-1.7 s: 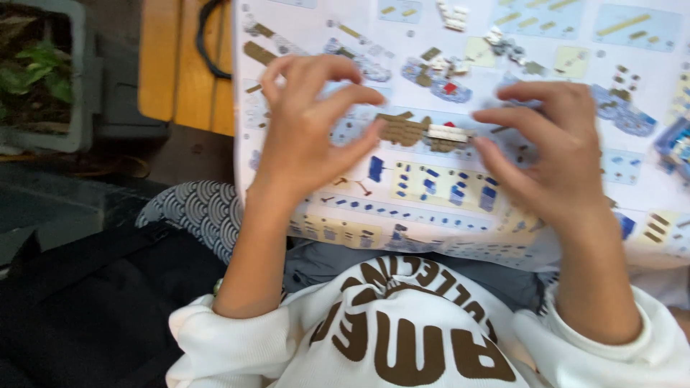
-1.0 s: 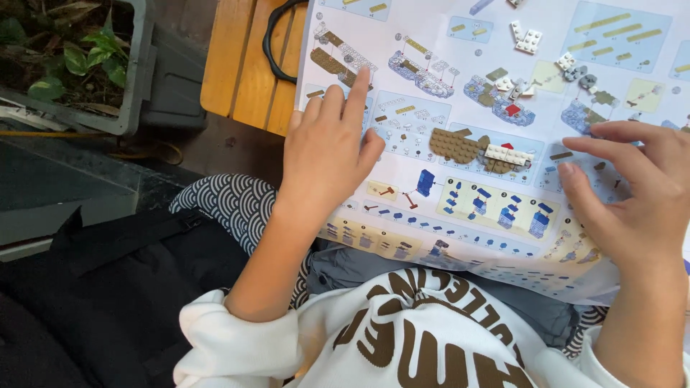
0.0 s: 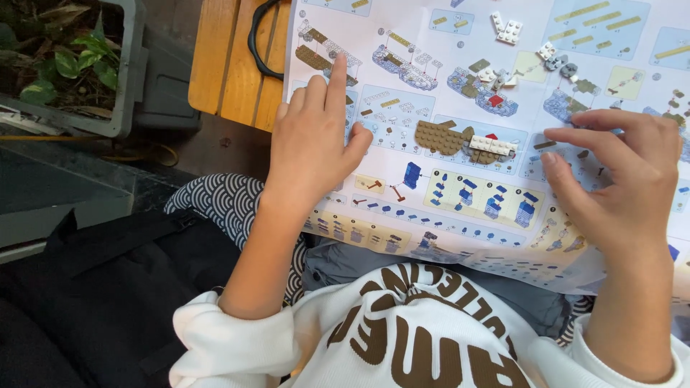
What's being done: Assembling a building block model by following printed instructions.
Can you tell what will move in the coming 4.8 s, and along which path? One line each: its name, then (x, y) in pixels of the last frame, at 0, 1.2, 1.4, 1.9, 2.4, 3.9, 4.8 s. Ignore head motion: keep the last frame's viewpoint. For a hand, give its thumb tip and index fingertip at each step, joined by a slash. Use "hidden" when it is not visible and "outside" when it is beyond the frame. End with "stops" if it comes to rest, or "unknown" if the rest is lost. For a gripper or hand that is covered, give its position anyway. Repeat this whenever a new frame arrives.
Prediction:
left hand: (358, 121)/(341, 56) (459, 168)/(481, 143) (458, 167)/(480, 144) (456, 168)/(470, 150) (461, 156)/(460, 172) (468, 133)/(468, 133) (468, 128)/(477, 128)
right hand: (551, 146)/(552, 132) (510, 150)/(500, 151) (505, 153)/(501, 152) (494, 158)/(498, 160) (510, 150)/(506, 171) (482, 144)/(493, 136) (484, 146)/(493, 143)

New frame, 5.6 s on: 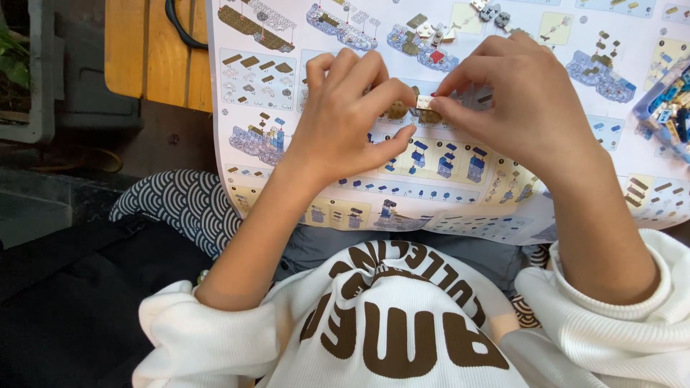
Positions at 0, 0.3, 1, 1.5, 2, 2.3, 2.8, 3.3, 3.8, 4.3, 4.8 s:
small white plate piece: hidden hidden hidden hidden hidden hidden hidden outside outside outside (366, 20)
left hand: (412, 120)/(405, 103) (424, 105)/(420, 103) (399, 124)/(417, 105) (425, 101)/(420, 104) (422, 102)/(402, 89) (424, 99)/(405, 48) (409, 96)/(414, 99) (423, 94)/(418, 98) outside (388, 13)/(377, 15) (366, 26)/(376, 7)

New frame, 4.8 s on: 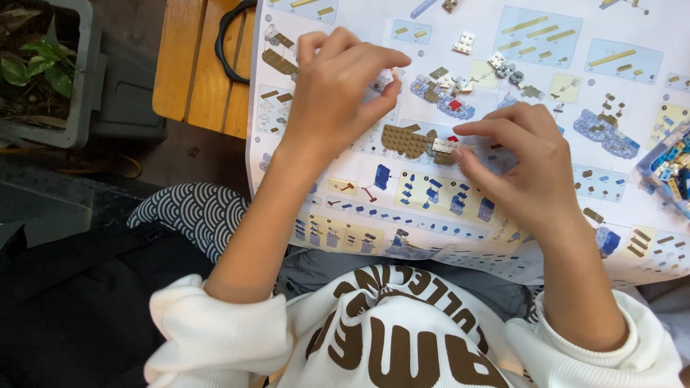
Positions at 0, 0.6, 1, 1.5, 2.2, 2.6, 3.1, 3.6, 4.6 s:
small white plate piece: (395, 73) (392, 105) (391, 126) (389, 153) (412, 148) (420, 138) (439, 157) (440, 145) (442, 123)
left hand: (394, 77)/(405, 63) (380, 152)/(402, 128) (381, 151)/(405, 131) (386, 161)/(409, 132) (408, 157)/(427, 125) (419, 153)/(437, 124) (436, 159)/(453, 135) (435, 139)/(464, 138) (357, 126)/(313, 69)
right hand: (458, 149)/(457, 132) (411, 153)/(422, 128) (413, 149)/(422, 128) (441, 155)/(452, 133) (452, 155)/(459, 137) (449, 152)/(457, 136) (451, 147)/(455, 143) (462, 156)/(461, 146) (443, 127)/(449, 124)

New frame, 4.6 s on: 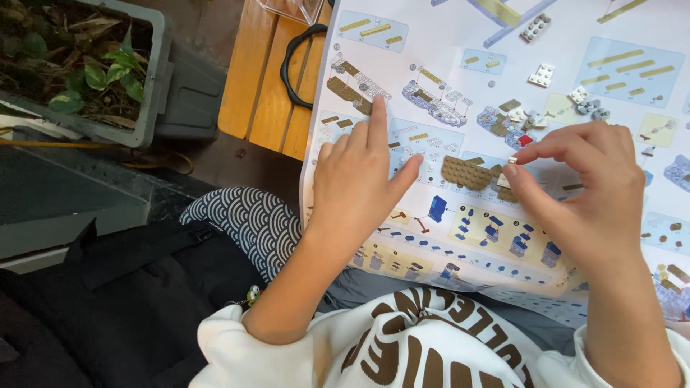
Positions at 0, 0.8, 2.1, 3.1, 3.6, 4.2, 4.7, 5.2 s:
small white plate piece: (512, 161) (536, 176) (548, 178) (548, 177) (547, 176) (541, 175) (538, 153) (641, 173)
left hand: (417, 156)/(378, 97) (416, 165)/(357, 91) (401, 181)/(353, 101) (401, 182)/(353, 106) (401, 182)/(352, 108) (364, 162)/(349, 112) (363, 163)/(350, 109) (365, 163)/(355, 107)
right hand: (512, 163)/(520, 162) (534, 177)/(543, 181) (549, 178)/(557, 181) (548, 176)/(564, 166) (549, 175)/(562, 172) (547, 172)/(553, 167) (550, 147)/(562, 145) (655, 172)/(671, 169)

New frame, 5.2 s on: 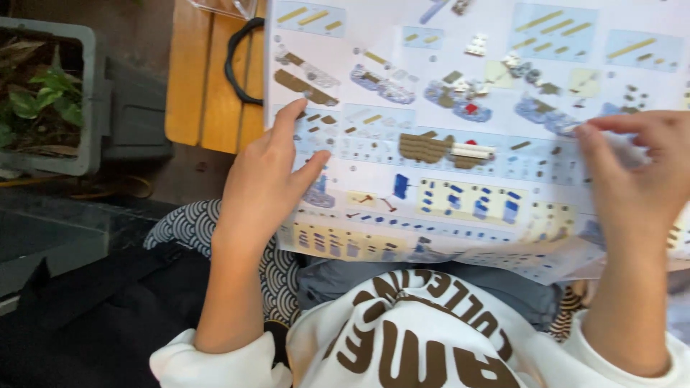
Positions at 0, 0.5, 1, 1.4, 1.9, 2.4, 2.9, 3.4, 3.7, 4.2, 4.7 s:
small white plate piece: (575, 128) (550, 87) hidden hidden hidden hidden hidden hidden hidden hidden (571, 123)
small gray round piece: (532, 75) (532, 75) (531, 76) (531, 76) (535, 82) (466, 148) (460, 146) (489, 138) (491, 137) (496, 144) (494, 167)
left hand: (322, 154)/(303, 100) (391, 152)/(394, 123) (371, 169)/(376, 148) (380, 174)/(384, 156) (412, 153)/(418, 147) (412, 155)/(419, 149) (413, 154)/(418, 150) (326, 136)/(300, 85) (325, 136)/(306, 87) (325, 138)/(308, 111) (327, 135)/(313, 105)
right hand: (586, 125)/(598, 120) (549, 89)/(559, 76) (530, 79)/(538, 69) (534, 81)/(538, 70) (540, 81)/(544, 74) (472, 145)/(474, 143) (464, 145)/(467, 143) (493, 135)/(500, 129) (497, 134)/(499, 129) (503, 139)/(506, 135) (496, 164)/(501, 161)

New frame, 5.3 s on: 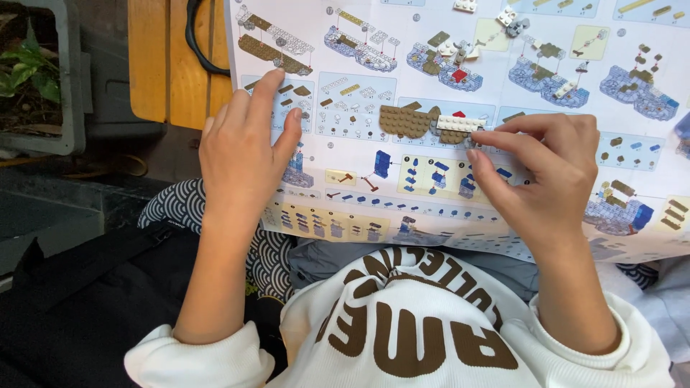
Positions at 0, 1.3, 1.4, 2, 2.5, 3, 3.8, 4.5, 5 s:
small gray round piece: (470, 142) hidden hidden (440, 135) stops
left hand: (293, 111)/(278, 75) (401, 147)/(406, 143) (398, 150)/(403, 148) (297, 115)/(282, 86) (295, 114)/(276, 77) (294, 114)/(274, 75) (296, 115)/(277, 74) (295, 109)/(279, 50) (294, 108)/(281, 48)
right hand: (473, 140)/(479, 137) (472, 126)/(470, 133) (475, 127)/(474, 129) (502, 109)/(507, 108) (509, 115)/(513, 102) (509, 114)/(514, 99) (511, 111)/(514, 99) (510, 106)/(511, 105) (505, 107)/(510, 108)

